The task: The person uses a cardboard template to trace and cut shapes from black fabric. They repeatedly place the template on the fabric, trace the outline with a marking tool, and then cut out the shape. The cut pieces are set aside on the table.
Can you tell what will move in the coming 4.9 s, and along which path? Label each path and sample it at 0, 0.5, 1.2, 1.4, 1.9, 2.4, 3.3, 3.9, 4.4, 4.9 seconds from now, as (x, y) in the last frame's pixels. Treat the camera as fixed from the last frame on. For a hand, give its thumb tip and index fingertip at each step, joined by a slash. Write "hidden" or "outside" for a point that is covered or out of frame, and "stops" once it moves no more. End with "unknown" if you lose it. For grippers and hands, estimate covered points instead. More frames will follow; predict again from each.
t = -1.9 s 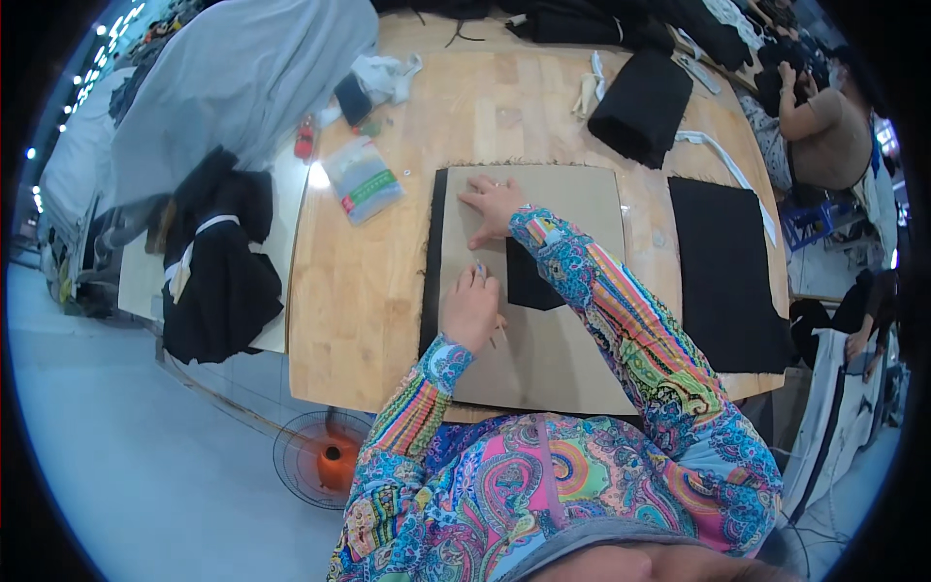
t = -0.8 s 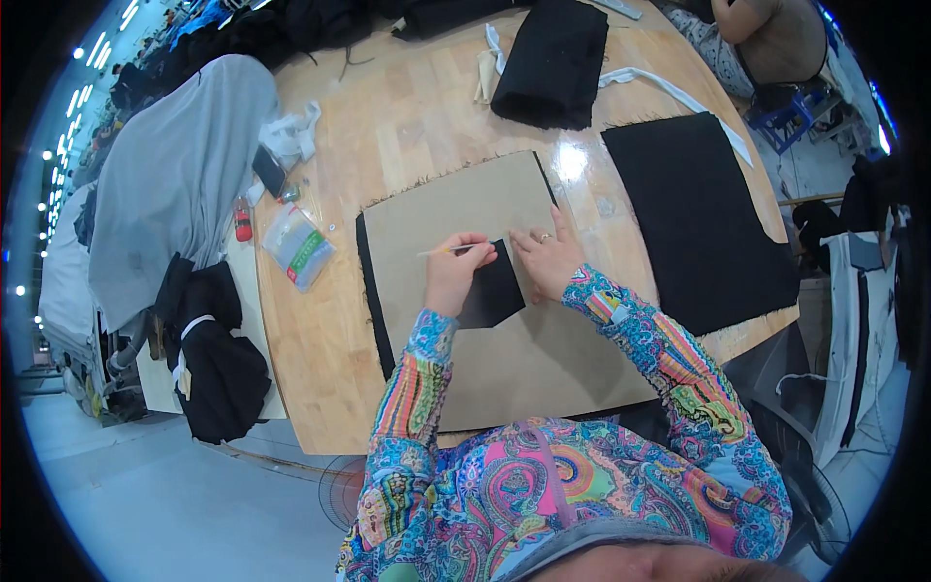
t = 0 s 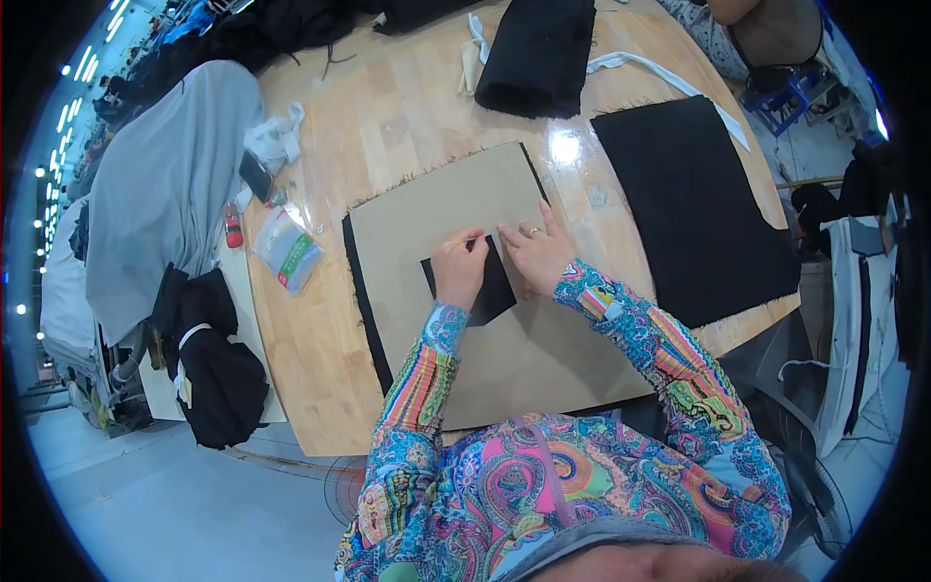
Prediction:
cardboard template with pocket cutout: (500, 324) (496, 331) (496, 330) (498, 330) (498, 329) (496, 329) (498, 329) (498, 328) (524, 322) (516, 325)
thin marking pen: (465, 240) (398, 269) (400, 269) (401, 268) (415, 300) (426, 336) (466, 332) (431, 334) (500, 314) (487, 322)
left hand: (479, 236)/(475, 234) (414, 260)/(412, 260) (413, 260)/(412, 260) (415, 259)/(413, 259) (429, 291)/(426, 289) (440, 328)/(438, 324) (474, 328)/(474, 322) (443, 329)/(441, 324) (512, 308)/(510, 302) (499, 316)/(497, 309)

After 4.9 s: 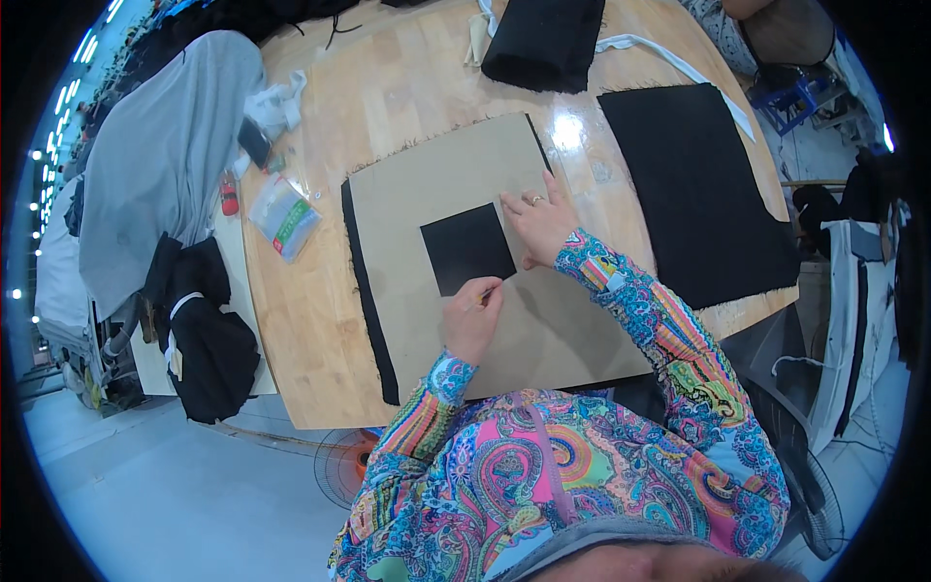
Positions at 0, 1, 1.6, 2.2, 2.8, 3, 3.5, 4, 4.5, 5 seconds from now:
cardboard template with pocket cutout: (514, 298) (498, 297) (499, 296) (520, 296) (492, 295) (496, 287) (362, 254) (274, 265) stops
thin marking pen: (484, 294) (467, 223) (476, 214) (501, 281) (376, 316) (376, 308) (253, 362) (323, 367) (391, 369) (394, 367)
black fabric panel: (470, 253) (470, 253) (470, 253) (470, 253) (470, 253) (470, 253) (470, 253) (470, 253) (464, 296) (468, 298)
left hand: (497, 288)/(496, 281) (478, 219)/(476, 214) (486, 208)/(483, 202) (510, 277)/(511, 271) (379, 295)/(372, 293) (384, 288)/(371, 288) (254, 335)/(247, 345) (290, 356)/(284, 353) (417, 364)/(402, 364) (422, 356)/(403, 361)
right hand: (535, 263)/(511, 205) (533, 259)/(509, 205) (534, 263)/(509, 206) (532, 262)/(508, 203) (532, 262)/(508, 203) (538, 259)/(515, 197) (562, 260)/(575, 212) (571, 329)/(581, 292) (550, 384)/(550, 350) (542, 383)/(543, 345)

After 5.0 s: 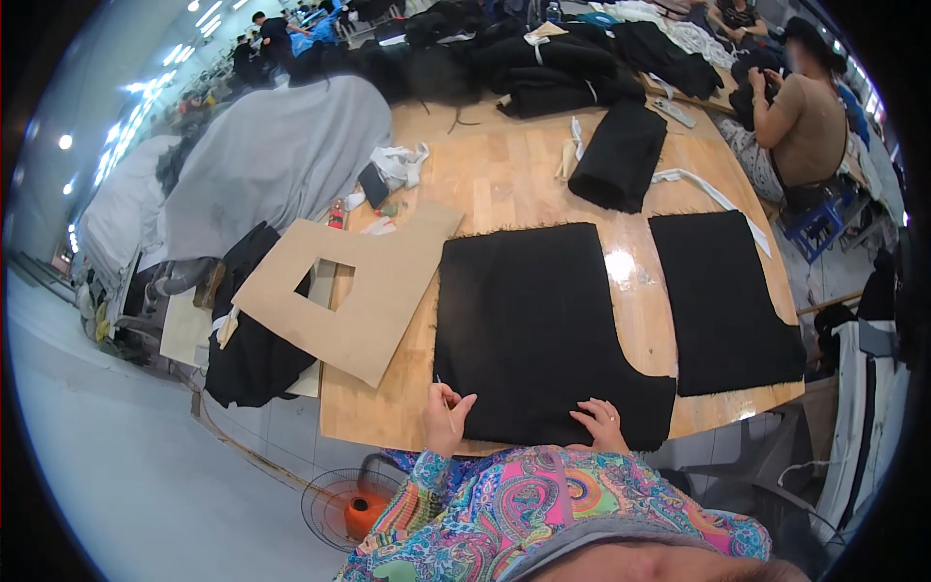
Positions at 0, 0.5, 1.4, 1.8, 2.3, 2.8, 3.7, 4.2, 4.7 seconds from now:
thin marking pen: (444, 400) (435, 406) (373, 336) (566, 183) (669, 181) (665, 351) (666, 372) (471, 382) (627, 417)
black fabric panel: (535, 338) (531, 335) (557, 331) (663, 313) (754, 187) (716, 302) (713, 300) (721, 301) (721, 301)
black fabric panel: hidden hidden (663, 318) (663, 318) (663, 318) (663, 318) (663, 318) (663, 318) (525, 336)
left hand: (471, 397)/(453, 397) (466, 408)/(447, 405) (423, 346)/(389, 360) (608, 169)/(601, 162) (702, 175)/(693, 171) (679, 352)/(679, 348) (679, 378)/(676, 369) (492, 381)/(491, 376) (622, 440)/(624, 432)
right hand: (566, 450)/(573, 414) (568, 449)/(573, 414) (699, 397)/(699, 376) (815, 276)/(813, 270) (857, 223)/(851, 204) (803, 336)/(800, 330) (806, 362)/(811, 350) (635, 308)/(636, 299) (583, 235)/(587, 231)

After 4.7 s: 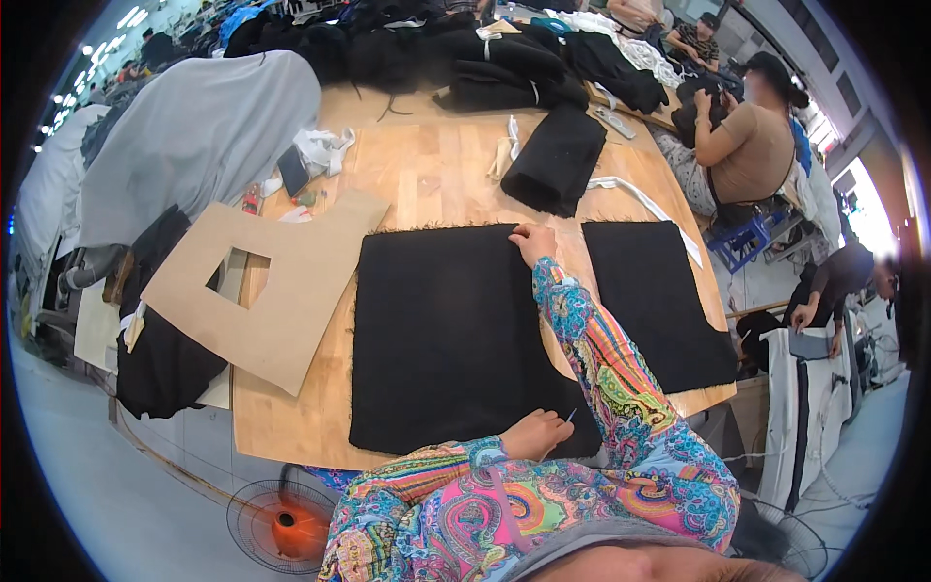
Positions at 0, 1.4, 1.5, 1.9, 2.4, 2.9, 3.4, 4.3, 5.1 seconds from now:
cardboard template with pocket cutout: (284, 282) (284, 282) (284, 282) (284, 282) (284, 282) (284, 282) (284, 282) (271, 294) (301, 293)
thin marking pen: (561, 423) (355, 381) (277, 388) (271, 382) (380, 419) (376, 420) (386, 427) (240, 370) (195, 406)
black fabric panel: (454, 342) (451, 341) (456, 342) (456, 342) (465, 342) (464, 344) (473, 331) stops
left hand: (558, 447)/(560, 439) (378, 373)/(370, 370) (299, 371)/(288, 371) (287, 365)/(270, 366) (398, 421)/(384, 413) (395, 423)/(381, 414) (396, 423)/(386, 421) (243, 350)/(233, 361) (214, 356)/(196, 377)
right hand: (512, 236)/(516, 232) (519, 356)/(521, 327) (507, 404)/(509, 367) (525, 419)/(532, 380) (593, 407)/(603, 403) (604, 400)/(612, 385) (469, 438)/(467, 399) (469, 440)/(466, 400) (633, 245)/(657, 206)

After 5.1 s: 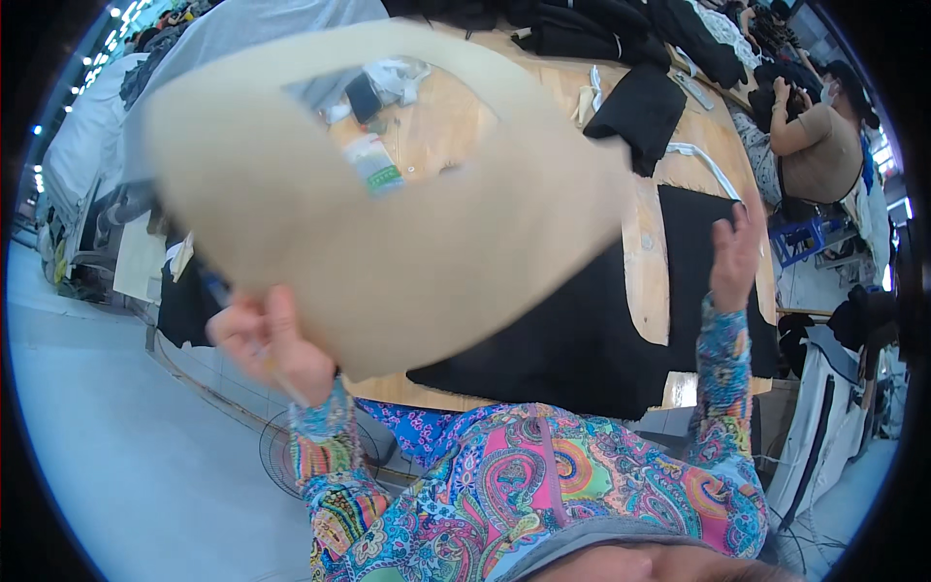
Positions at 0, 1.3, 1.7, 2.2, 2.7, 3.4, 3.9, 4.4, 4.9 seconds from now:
cardboard template with pocket cutout: (393, 226) (558, 315) (555, 314) (557, 315) (551, 312) (545, 313) (548, 310) (552, 314) (559, 315)
thin marking pen: (259, 346) (458, 317) (458, 317) (459, 339) (449, 386) (446, 386) (445, 385) (444, 390) (462, 362)
left hand: (284, 290)/(262, 314) (479, 311)/(463, 309) (478, 311)/(463, 309) (476, 335)/(463, 332) (464, 378)/(451, 380) (460, 377)/(448, 380) (460, 380)/(447, 381) (458, 380)/(446, 383) (476, 363)/(468, 354)
right hand: (715, 222)/(742, 189) (484, 220)/(485, 186) unknown

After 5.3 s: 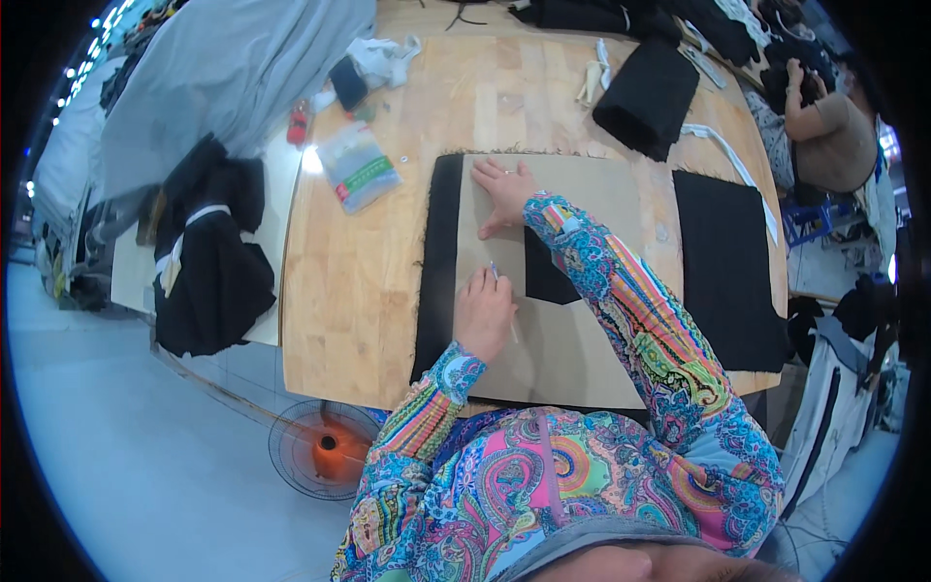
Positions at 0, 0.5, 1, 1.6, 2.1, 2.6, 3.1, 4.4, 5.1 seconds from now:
thin marking pen: (505, 301) (493, 301) (548, 226) (559, 225) (484, 229) (492, 228) (489, 229) (496, 299) (531, 307)
left hand: (512, 308)/(502, 286) (502, 311)/(493, 286) (566, 223)/(566, 223) (578, 227)/(572, 224) (510, 225)/(509, 222) (510, 226)/(505, 226) (506, 227)/(502, 226) (509, 294)/(508, 290) (541, 308)/(541, 303)
right hand: (488, 238)/(478, 171) (602, 283)/(594, 234) stops

